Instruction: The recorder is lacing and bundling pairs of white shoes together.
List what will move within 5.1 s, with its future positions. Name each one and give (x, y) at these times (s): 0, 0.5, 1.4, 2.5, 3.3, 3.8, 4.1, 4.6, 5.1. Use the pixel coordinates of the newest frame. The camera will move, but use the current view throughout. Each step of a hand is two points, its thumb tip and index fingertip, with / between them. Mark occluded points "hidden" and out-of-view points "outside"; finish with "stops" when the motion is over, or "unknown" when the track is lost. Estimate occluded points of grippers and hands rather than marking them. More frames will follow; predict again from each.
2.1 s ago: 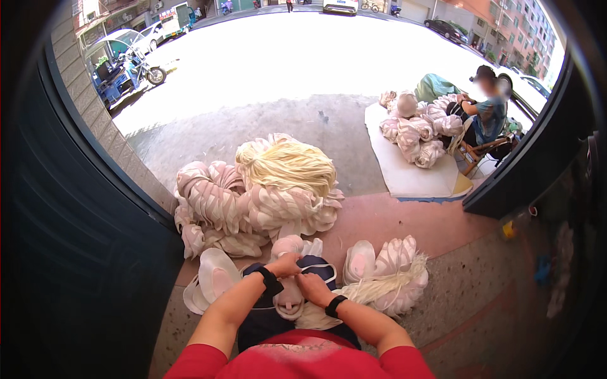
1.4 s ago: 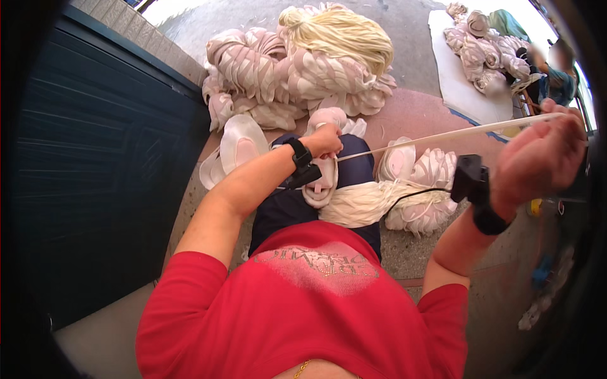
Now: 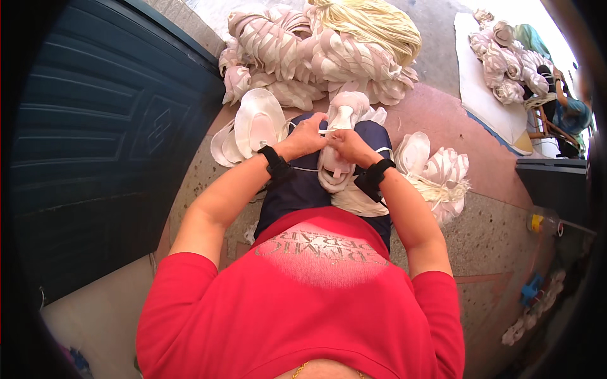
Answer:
cream shoelace: (340, 136) (343, 139) (399, 162) (402, 164) (398, 166) (397, 164) (398, 161) (412, 166) (417, 166)
left hand: (330, 139)/(324, 116) (331, 146)/(325, 123) (331, 135)/(329, 137) (331, 131)/(334, 129) (332, 146)/(328, 135) (328, 143)/(330, 136) (331, 143)/(330, 141) (339, 143)/(340, 143) (335, 141)/(334, 140)
right hand: (331, 140)/(332, 145) (356, 148)/(361, 155) (527, 211)/(524, 213) (523, 198)/(521, 199) (527, 200)/(522, 198) (508, 195)/(504, 191) (519, 194)/(514, 182) (526, 201)/(525, 187) (526, 196)/(520, 184)

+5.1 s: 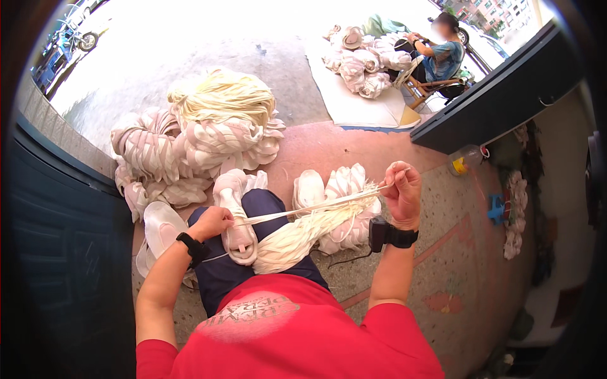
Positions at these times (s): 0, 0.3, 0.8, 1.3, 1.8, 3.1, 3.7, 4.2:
cream shoelace: (299, 209) (296, 210) (300, 208) (223, 222) (235, 220) (235, 217) (237, 214) (221, 207)
left hand: (231, 222)/(230, 221) (230, 226)/(232, 223) (238, 229)/(238, 227) (77, 175)/(84, 174) (222, 224)/(224, 221) (236, 226)/(237, 228) (241, 219)/(237, 217) (159, 121)/(165, 122)
right hand: (402, 174)/(392, 168) (404, 172)/(394, 164) (403, 159)/(391, 151) (287, 198)/(284, 200) (252, 238)/(260, 236) (246, 222)/(241, 211) (249, 201)/(247, 196) (249, 224)/(250, 222)

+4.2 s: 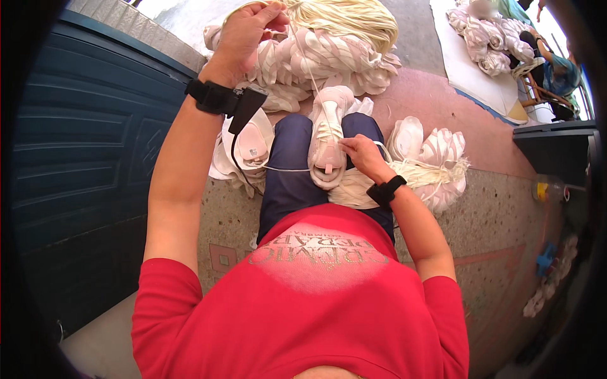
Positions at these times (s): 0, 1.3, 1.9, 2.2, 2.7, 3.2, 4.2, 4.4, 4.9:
cream shoelace: (324, 117) (328, 134) (324, 139) (329, 140) (327, 139) (328, 139) (331, 139) (331, 139) (346, 140)
left hand: (277, 5)/(284, 10) (319, 150)/(318, 145) (163, 111)/(166, 112) (270, 128)/(272, 129) (306, 143)/(305, 144) (309, 141)/(307, 144) (315, 151)/(312, 148) (316, 150)/(313, 146) (338, 143)/(335, 140)
right hand: (344, 147)/(345, 145) (330, 144)/(328, 136) (471, 112)/(464, 109) (418, 133)/(413, 140) (354, 156)/(359, 163) (355, 149)/(355, 151) stops

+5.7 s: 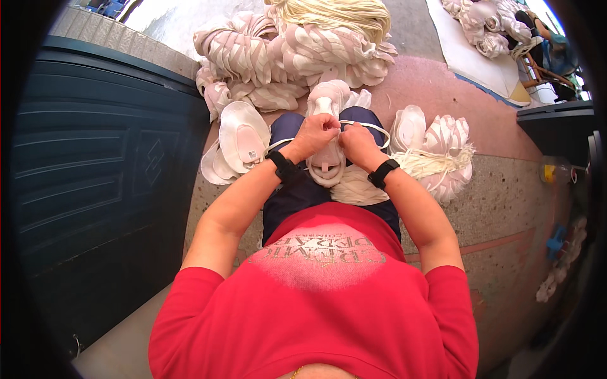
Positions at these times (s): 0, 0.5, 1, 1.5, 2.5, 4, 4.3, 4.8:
cream shoelace: (341, 124) (340, 121) (347, 131) (327, 140) (327, 136) stops
left hand: (337, 130)/(335, 127) (338, 123)/(338, 118) (350, 121)/(347, 114) (309, 130)/(312, 122) (310, 127)/(306, 117) (301, 135)/(306, 141) (308, 151)/(311, 150) (302, 150)/(301, 152)
right hand: (345, 144)/(346, 142) (344, 145)/(345, 145) (362, 107)/(366, 107) (393, 92)/(381, 98) (335, 159)/(336, 163) (356, 150)/(352, 143) (354, 148)/(355, 150) (347, 153)/(350, 155)

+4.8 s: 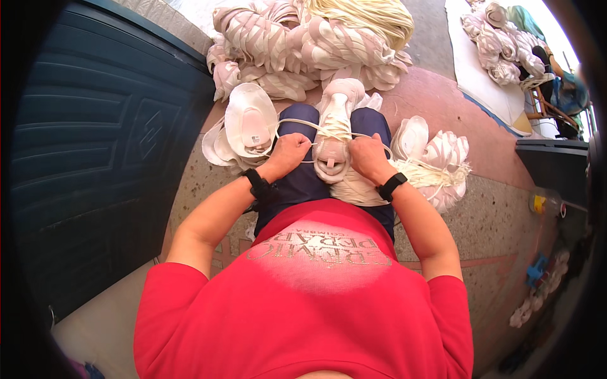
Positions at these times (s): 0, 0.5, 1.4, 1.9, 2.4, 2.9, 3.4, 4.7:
white and pink shoe upper: (250, 119) (250, 119) (250, 119) (250, 119) (250, 121) (252, 122) (242, 118) (320, 133)
left hand: (309, 142)/(307, 144) (318, 142)/(314, 144) (320, 150)/(319, 146) (338, 101)/(336, 103) (234, 119)/(226, 120) (238, 127)/(230, 125) (218, 125)/(213, 131) (276, 141)/(273, 148)
right hand: (353, 152)/(355, 155) (356, 153)/(355, 153) (354, 148)/(353, 146) (351, 96)/(353, 98) (398, 128)/(397, 129) (354, 190)/(359, 188) (364, 164)/(359, 164) (327, 135)/(326, 130)

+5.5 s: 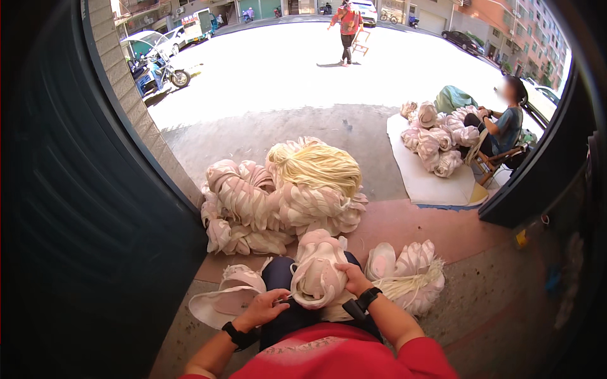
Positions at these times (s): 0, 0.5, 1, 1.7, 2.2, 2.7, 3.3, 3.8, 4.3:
cream shoelace: hidden (360, 265) (359, 282) (361, 279) (353, 268) (349, 264) (344, 266) (347, 274) (368, 274)
left hand: (289, 309)/(288, 295) (306, 316)/(307, 307) (310, 308)/(313, 299) (305, 305)/(309, 295) (315, 307)/(319, 299) (308, 287)/(298, 281) (317, 282)/(319, 286) (329, 293)/(326, 297) (328, 305)/(325, 310)
right hand: (334, 264)/(327, 262) (382, 246)/(379, 248) (346, 281)/(344, 291) (338, 275)/(329, 284) (324, 287)/(328, 276) (328, 288)/(332, 278) (319, 309)/(313, 310) (366, 236)/(359, 240) (426, 220)/(420, 221)

